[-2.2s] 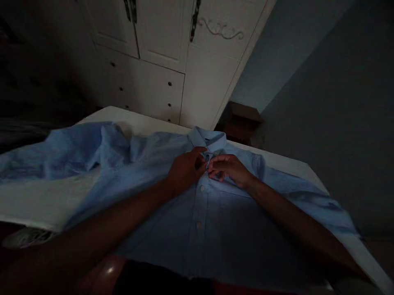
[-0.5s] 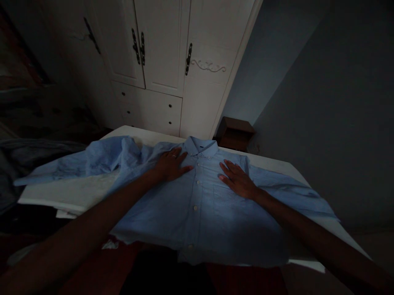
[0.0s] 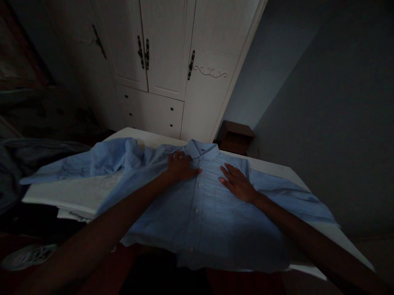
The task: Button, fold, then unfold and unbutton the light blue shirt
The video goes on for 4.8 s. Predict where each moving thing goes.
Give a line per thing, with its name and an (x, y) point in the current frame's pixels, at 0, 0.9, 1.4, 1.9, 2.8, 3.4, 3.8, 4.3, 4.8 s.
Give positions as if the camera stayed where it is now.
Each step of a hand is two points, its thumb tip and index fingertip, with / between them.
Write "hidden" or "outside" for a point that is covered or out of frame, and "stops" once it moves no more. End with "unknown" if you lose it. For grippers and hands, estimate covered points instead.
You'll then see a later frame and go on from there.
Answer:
left hand: (202, 170)/(189, 158) (197, 156)/(204, 154) (199, 152)/(201, 153) (200, 156)/(203, 153) (201, 158)/(205, 156) (203, 154)/(204, 153) (204, 154)/(204, 153) (205, 160)/(205, 155) (203, 159)/(204, 153)
right hand: (221, 181)/(221, 168) (209, 156)/(201, 148) (209, 156)/(205, 156) stops

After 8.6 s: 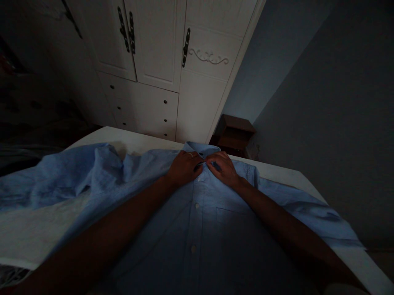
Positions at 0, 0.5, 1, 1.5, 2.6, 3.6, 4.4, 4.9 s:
left hand: (202, 166)/(203, 162) (202, 166)/(202, 163) (200, 164)/(201, 162) (200, 162)/(200, 163) (201, 164)/(199, 166) (202, 167)/(200, 168) (199, 166)/(201, 165) (197, 161)/(195, 162)

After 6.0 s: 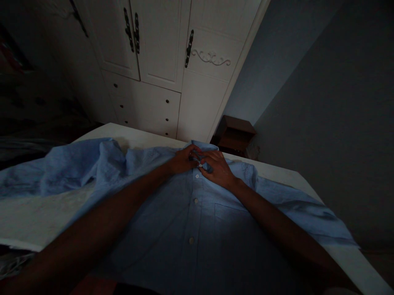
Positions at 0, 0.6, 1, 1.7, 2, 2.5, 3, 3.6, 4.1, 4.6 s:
light blue button-up shirt: (195, 213) (195, 213) (196, 213) (194, 210) (193, 208) (189, 206) (191, 196) stops
left hand: (198, 165)/(200, 153) (199, 162)/(201, 154) (191, 156)/(199, 154) (185, 154)/(194, 151) (184, 152)/(193, 149) (184, 152)/(190, 141) (187, 142)/(186, 141) (175, 141)/(166, 144) (163, 142)/(155, 142) (174, 141)/(172, 143)
right hand: (200, 168)/(201, 166) (199, 165)/(199, 160) (204, 161)/(201, 159) (209, 155)/(207, 157) (209, 156)/(207, 155) (219, 157)/(216, 145) (216, 147)/(216, 147) (217, 147)/(221, 148) (230, 155)/(230, 158) (221, 153)/(221, 154)

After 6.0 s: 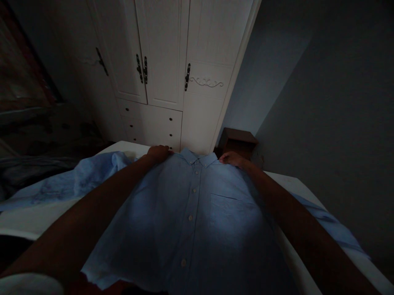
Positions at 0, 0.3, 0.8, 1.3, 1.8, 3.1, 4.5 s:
light blue button-up shirt: (193, 203) (193, 204) (193, 205) (192, 204) (190, 204) (187, 204) (194, 223)
left hand: (172, 152)/(167, 152) (172, 146)/(168, 146) (199, 164)/(198, 162) (199, 159)/(197, 159) (218, 154)/(214, 149) (214, 159)/(207, 156) (79, 175)/(84, 174)
right hand: (221, 162)/(219, 163) (224, 164)/(223, 164) (220, 158)/(219, 160) (235, 170)/(237, 170) (246, 165)/(245, 165) (310, 191)/(307, 194) (228, 182)/(223, 179)

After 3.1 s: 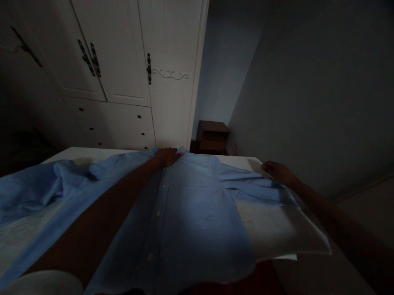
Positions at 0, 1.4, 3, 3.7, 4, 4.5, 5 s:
light blue button-up shirt: (162, 202) (165, 218) (168, 216) (160, 225) (157, 238) (156, 235) (138, 260)
left hand: (183, 153)/(177, 151) outside/(11, 196) outside (134, 199)/(137, 200) (137, 227)/(144, 222) (67, 227)/(55, 207) (73, 206)/(74, 199)
right hand: (262, 167)/(261, 170) (194, 172)/(191, 170) (160, 173)/(163, 165) (156, 166)/(152, 150) (115, 175)/(127, 157) (98, 163)/(97, 148) (149, 197)/(156, 144)

